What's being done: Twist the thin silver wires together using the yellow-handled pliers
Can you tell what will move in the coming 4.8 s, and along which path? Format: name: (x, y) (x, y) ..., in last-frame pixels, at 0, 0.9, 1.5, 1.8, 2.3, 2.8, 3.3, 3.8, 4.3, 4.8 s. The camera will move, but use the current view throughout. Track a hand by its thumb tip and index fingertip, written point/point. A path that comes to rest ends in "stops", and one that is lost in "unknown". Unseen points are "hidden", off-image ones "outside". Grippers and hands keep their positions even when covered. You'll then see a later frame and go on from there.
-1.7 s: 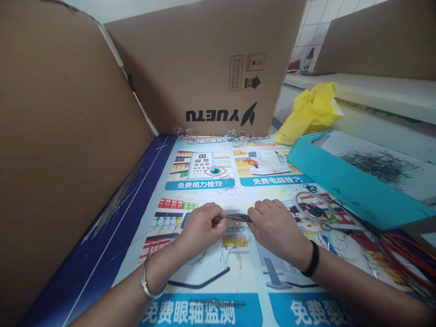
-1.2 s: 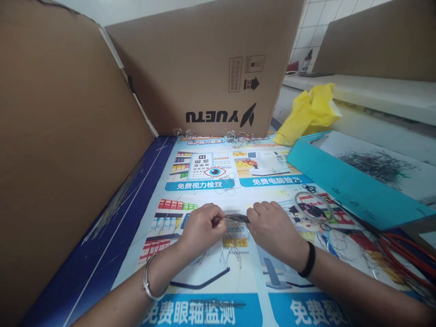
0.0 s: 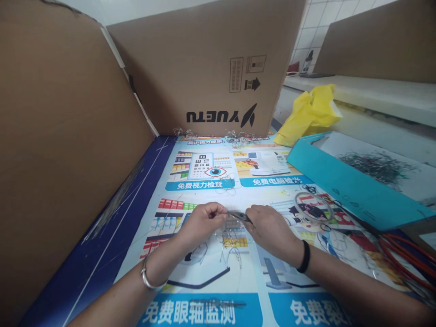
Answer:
needle-nose pliers: (241, 217) (242, 215) (240, 216) (240, 216) (240, 216) (239, 216) (240, 214) (242, 213) (248, 223) (241, 236)
thin silver wires: (228, 215) (227, 215) (226, 216) (226, 217) (226, 216) (225, 216) (226, 214) (226, 213) (216, 204) (220, 207)
left hand: (226, 216)/(226, 220) (220, 217)/(223, 220) (219, 216)/(222, 220) (219, 216)/(222, 221) (220, 217)/(222, 221) (219, 217)/(221, 222) (222, 215)/(224, 218) (219, 216)/(223, 219) (210, 202)/(211, 205) (212, 206)/(216, 207)
right hand: (246, 221)/(250, 223) (248, 218)/(252, 221) (246, 218)/(250, 220) (248, 217)/(251, 219) (247, 219)/(250, 220) (247, 218)/(250, 219) (247, 218)/(250, 220) (247, 217)/(251, 219) (246, 226)/(256, 224) (245, 239)/(254, 237)

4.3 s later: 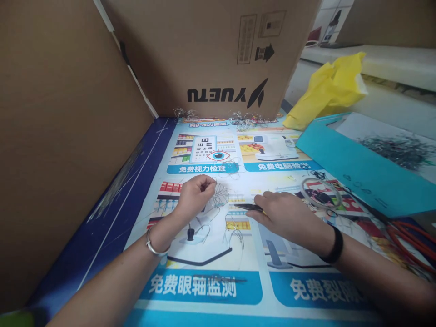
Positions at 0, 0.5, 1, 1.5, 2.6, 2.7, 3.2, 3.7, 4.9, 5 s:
needle-nose pliers: (251, 207) (244, 219) (242, 217) (239, 220) (237, 220) (237, 221) (241, 224) (242, 221) stops
left hand: (213, 186)/(214, 189) (215, 190)/(219, 191) (215, 191)/(220, 192) stops
right hand: (250, 211)/(260, 209) (248, 223)/(257, 221) (246, 222)/(257, 221) (241, 224)/(252, 222) (239, 226)/(250, 225) (240, 226)/(251, 225) (240, 227)/(254, 229) (243, 226)/(256, 225) stops

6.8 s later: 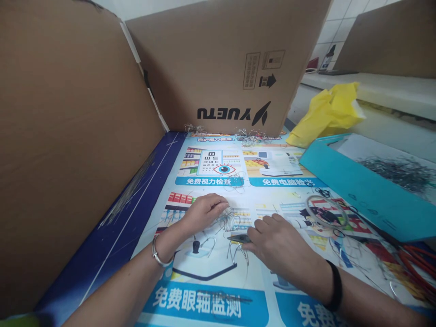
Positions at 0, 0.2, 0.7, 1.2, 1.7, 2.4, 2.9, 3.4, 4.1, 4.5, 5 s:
needle-nose pliers: (243, 239) (243, 239) (243, 238) (242, 239) (242, 239) (249, 224) (248, 217) (249, 216) (249, 215) (245, 228) (248, 220)
thin silver wires: (230, 210) (228, 208) (227, 206) (227, 206) (227, 207) (239, 217) (234, 209) (236, 209) (237, 209) (228, 210) (237, 211)
left hand: (227, 204)/(231, 208) (224, 201)/(227, 208) (224, 200)/(224, 208) (223, 200)/(224, 207) (225, 200)/(225, 209) (238, 214)/(239, 221) (225, 210)/(228, 213) (229, 214)/(229, 218) (229, 213)/(235, 211) (222, 206)/(230, 206) (231, 214)/(236, 216)
right hand: (244, 244)/(256, 242) (245, 246)/(257, 243) (245, 246)/(255, 243) (245, 245)/(256, 242) (244, 245)/(256, 242) (251, 229)/(263, 229) (251, 220)/(261, 235) (250, 220)/(261, 236) (250, 220)/(260, 237) (244, 232)/(261, 247) (250, 225)/(260, 246)

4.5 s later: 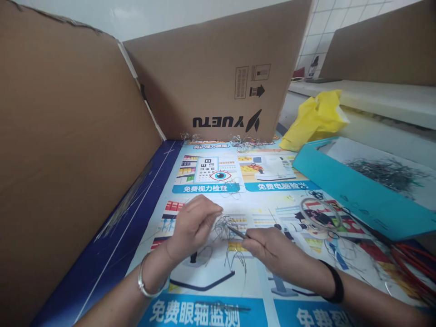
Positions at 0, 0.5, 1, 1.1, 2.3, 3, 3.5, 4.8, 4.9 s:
needle-nose pliers: (241, 234) (243, 226) (243, 226) (243, 226) (246, 228) (241, 229) stops
thin silver wires: (223, 217) (232, 217) stops
left hand: (217, 213)/(224, 213) (226, 220)/(231, 222) (226, 221)/(230, 221) (225, 222)/(230, 222) (227, 221)/(230, 222) (226, 213)/(226, 215) (228, 215)/(228, 219) stops
right hand: (240, 238)/(257, 253) (245, 231)/(256, 251) (245, 231)/(258, 251) (245, 230)/(258, 251) (246, 232)/(259, 244) (243, 233)/(258, 254) (243, 233)/(255, 253) (243, 234)/(250, 257) (242, 233)/(249, 257)

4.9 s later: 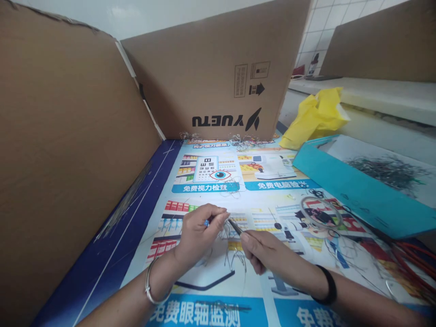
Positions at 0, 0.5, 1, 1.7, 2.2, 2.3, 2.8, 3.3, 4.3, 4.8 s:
needle-nose pliers: (237, 228) (237, 229) (237, 232) (238, 234) (245, 228) (252, 217) (247, 222) (248, 213) stops
left hand: (225, 215)/(226, 219) (226, 217)/(228, 219) (227, 218)/(228, 219) (228, 216)/(228, 220) (221, 208)/(224, 212) (222, 210)/(224, 212) (229, 218)/(233, 217) (220, 216)/(223, 211) (216, 211)/(225, 213) (223, 211)/(224, 212)
right hand: (241, 232)/(249, 257) (241, 232)/(250, 256) (237, 236)/(252, 255) (238, 238)/(254, 257) (245, 232)/(258, 243) (251, 223)/(261, 231) (246, 229)/(255, 232) (247, 219)/(255, 222) (243, 218)/(253, 220) (244, 219)/(253, 220)

